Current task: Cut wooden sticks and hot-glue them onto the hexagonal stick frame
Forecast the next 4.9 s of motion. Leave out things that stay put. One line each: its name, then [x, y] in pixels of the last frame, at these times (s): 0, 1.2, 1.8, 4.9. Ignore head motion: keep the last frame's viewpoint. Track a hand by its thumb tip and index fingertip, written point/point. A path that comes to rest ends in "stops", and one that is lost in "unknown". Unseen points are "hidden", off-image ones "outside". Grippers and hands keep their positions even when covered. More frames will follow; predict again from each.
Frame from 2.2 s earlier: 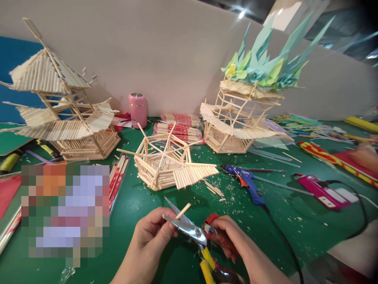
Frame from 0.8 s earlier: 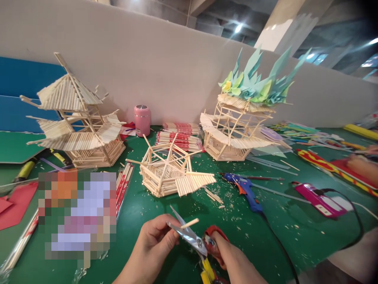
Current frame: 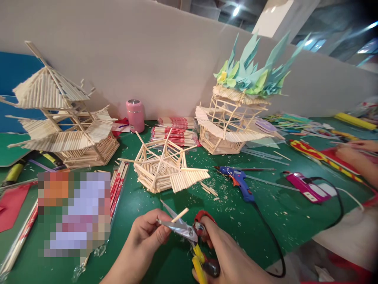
red-handled scissors: [191, 233] hidden [191, 235] [199, 216]
short wooden stick: [180, 215] [178, 215] [179, 214] [172, 227]
left hand: [173, 224]/[173, 229] [171, 223]/[171, 232] [170, 222]/[171, 231] [158, 235]/[164, 241]

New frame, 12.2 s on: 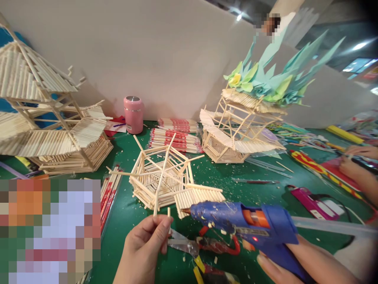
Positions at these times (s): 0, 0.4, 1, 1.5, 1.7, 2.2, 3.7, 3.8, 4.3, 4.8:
short wooden stick: [169, 214] [166, 216] [170, 220] [171, 219] [171, 219] [173, 216] [176, 208] stops
left hand: [170, 214]/[171, 229] [169, 217]/[169, 230] [175, 211]/[172, 226] [176, 215]/[174, 224] [173, 215]/[171, 226] [175, 208]/[171, 220] [182, 204]/[173, 213] [183, 203]/[174, 214] stops

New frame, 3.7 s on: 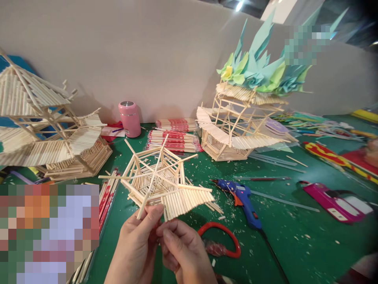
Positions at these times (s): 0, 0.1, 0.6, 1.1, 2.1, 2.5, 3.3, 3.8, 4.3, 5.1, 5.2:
short wooden stick: [164, 210] [164, 210] [164, 210] [165, 208] [166, 208] [166, 208] [161, 207] [147, 214] stops
left hand: [168, 205]/[161, 215] [169, 205]/[161, 216] [169, 204]/[159, 217] [170, 204]/[162, 216] [168, 205]/[163, 215] [164, 207]/[162, 214] [149, 202]/[147, 209] [136, 222]/[139, 218] [149, 235]/[146, 209] stops
right hand: [166, 229]/[159, 235] [167, 229]/[160, 236] [168, 228]/[160, 237] [168, 229]/[161, 235] [172, 222]/[164, 229] [172, 223]/[164, 228] [198, 221]/[193, 218] [201, 204]/[195, 198] [202, 197]/[189, 187] stops

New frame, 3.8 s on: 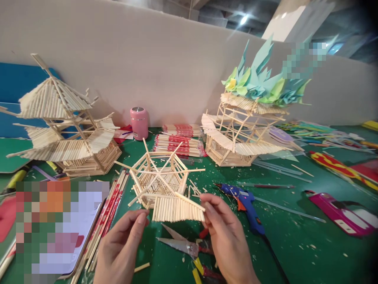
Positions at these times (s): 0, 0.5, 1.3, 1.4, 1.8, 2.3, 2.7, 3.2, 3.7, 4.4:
short wooden stick: [142, 267] [142, 267] [142, 267] [142, 267] [142, 267] [142, 267] [142, 267] [142, 267] [142, 267] [155, 266]
left hand: [146, 216]/[148, 213] [157, 228]/[155, 204] [158, 225]/[156, 205] [158, 226]/[156, 205] [153, 217]/[155, 212] [154, 202]/[155, 211] [153, 199]/[155, 211] [156, 200]/[154, 213] [141, 222]/[143, 229] [150, 270]/outside
right hand: [206, 203]/[200, 198] [206, 196]/[194, 187] [205, 197]/[193, 189] [205, 197]/[192, 188] [205, 198]/[193, 188] [205, 197]/[192, 188] [204, 197]/[192, 189] [204, 197]/[191, 188] [225, 202]/[220, 193] [208, 252]/[200, 243]

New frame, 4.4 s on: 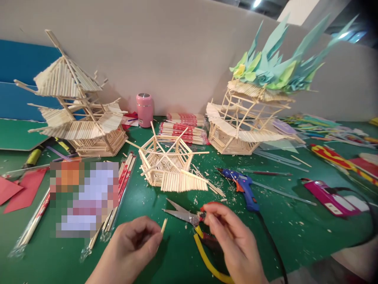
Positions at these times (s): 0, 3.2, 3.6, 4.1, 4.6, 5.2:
short wooden stick: [164, 227] [156, 195] [158, 183] [160, 182] stops
left hand: [160, 229]/[159, 244] [156, 199]/[153, 217] [162, 183]/[158, 196] stops
right hand: [210, 217]/[204, 210] [159, 197]/[152, 197] [164, 196]/[157, 201] stops

